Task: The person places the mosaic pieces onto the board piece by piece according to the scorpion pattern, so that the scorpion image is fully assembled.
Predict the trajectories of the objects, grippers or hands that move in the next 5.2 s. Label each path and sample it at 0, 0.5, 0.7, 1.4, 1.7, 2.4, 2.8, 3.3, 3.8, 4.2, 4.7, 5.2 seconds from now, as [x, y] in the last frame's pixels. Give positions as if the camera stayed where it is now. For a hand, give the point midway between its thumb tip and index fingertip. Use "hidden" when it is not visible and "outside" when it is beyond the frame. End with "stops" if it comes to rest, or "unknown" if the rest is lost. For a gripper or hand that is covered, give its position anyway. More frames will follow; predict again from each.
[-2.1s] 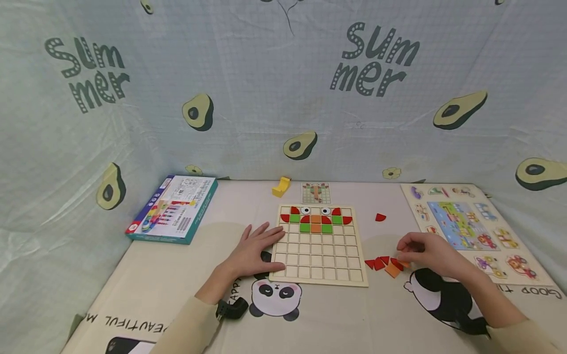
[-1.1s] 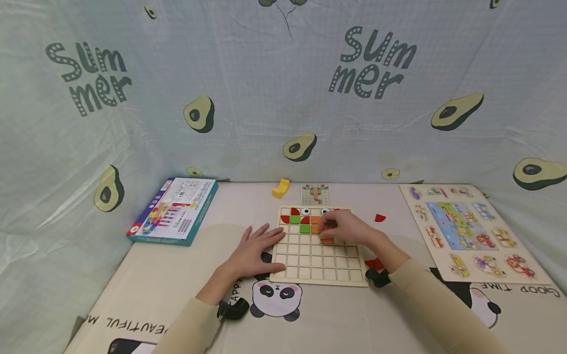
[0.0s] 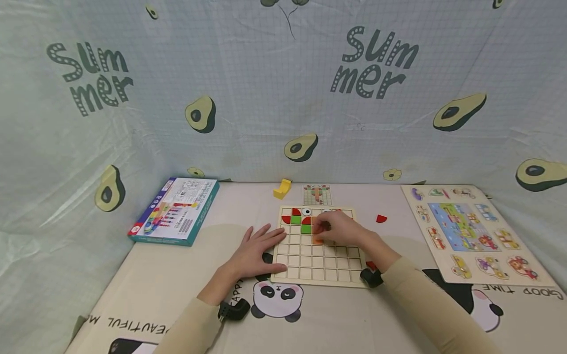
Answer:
red quarter-circle tile: [381, 218] [381, 218] [381, 218] [381, 218] [380, 218] [382, 219] [378, 218] [351, 224] [325, 230] [314, 234] [306, 238] [306, 238]
right hand: [310, 236] [316, 236] [327, 233] [374, 217] [379, 215] [375, 221] [373, 220] [345, 226] [320, 230] [311, 234] [302, 236] [303, 235]

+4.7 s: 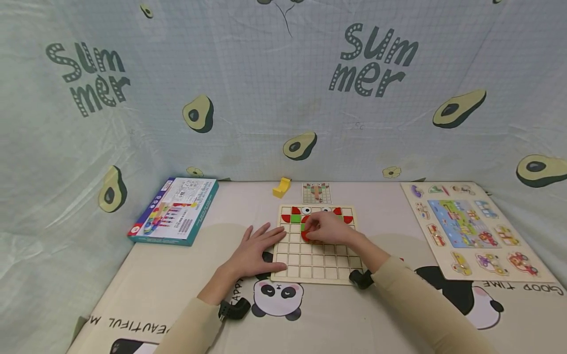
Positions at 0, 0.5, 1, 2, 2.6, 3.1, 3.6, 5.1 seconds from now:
right hand: [302, 234] [303, 234] [302, 232] [304, 227] [296, 232] [314, 224] [337, 226] [390, 262]

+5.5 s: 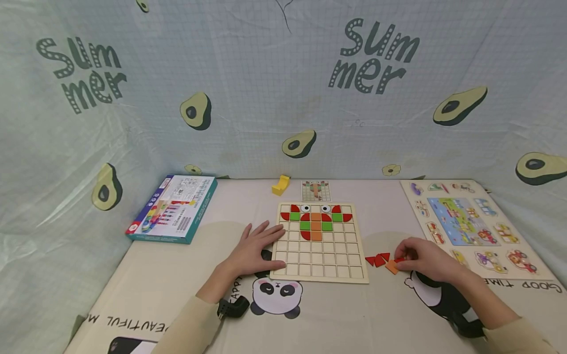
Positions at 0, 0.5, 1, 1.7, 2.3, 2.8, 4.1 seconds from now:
red quarter-circle tile: [400, 260] [402, 262] [396, 245] [359, 233] [335, 235] [327, 236] [327, 236]
right hand: [391, 264] [395, 264] [390, 247] [353, 232] [329, 233] [322, 234] [330, 234]

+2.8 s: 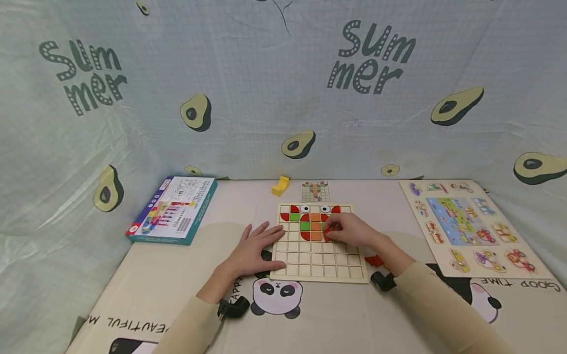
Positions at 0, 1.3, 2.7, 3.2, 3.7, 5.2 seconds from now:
orange square tile: [392, 267] [392, 267] [391, 267] [391, 265] [392, 264] [327, 239]
right hand: [322, 234] [329, 234] [382, 261] [385, 267] [385, 265] [323, 237]

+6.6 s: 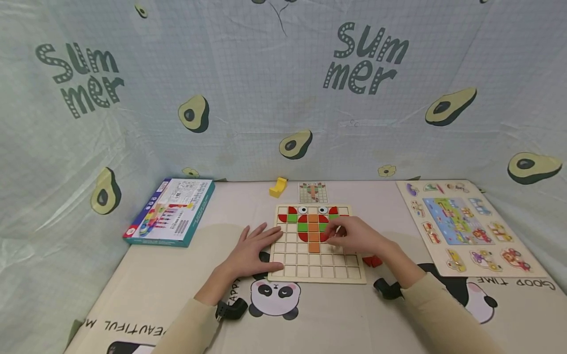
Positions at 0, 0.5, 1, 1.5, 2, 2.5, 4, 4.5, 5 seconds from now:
red quarter-circle tile: [375, 262] [375, 262] [375, 262] [376, 261] [373, 257] [359, 251] [315, 258] stops
right hand: [323, 241] [349, 246] [366, 256] [369, 261] [368, 259] [355, 247] [308, 252] [303, 256] [308, 254]

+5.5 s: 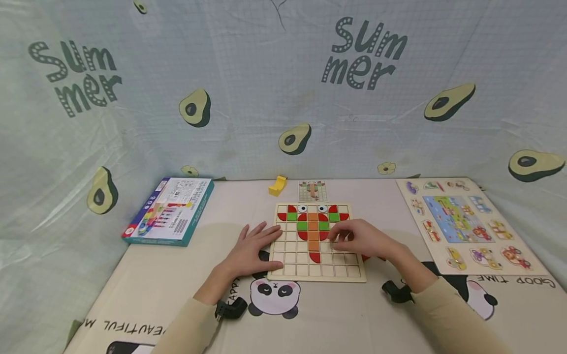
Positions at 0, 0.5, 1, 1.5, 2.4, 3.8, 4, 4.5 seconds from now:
red triangle tile: [365, 258] [365, 258] [365, 255] [365, 253] [368, 250] [332, 255] [328, 256] [326, 259]
right hand: [328, 245] [350, 248] [356, 255] [357, 254] [360, 251] [326, 254] [323, 254] [321, 255]

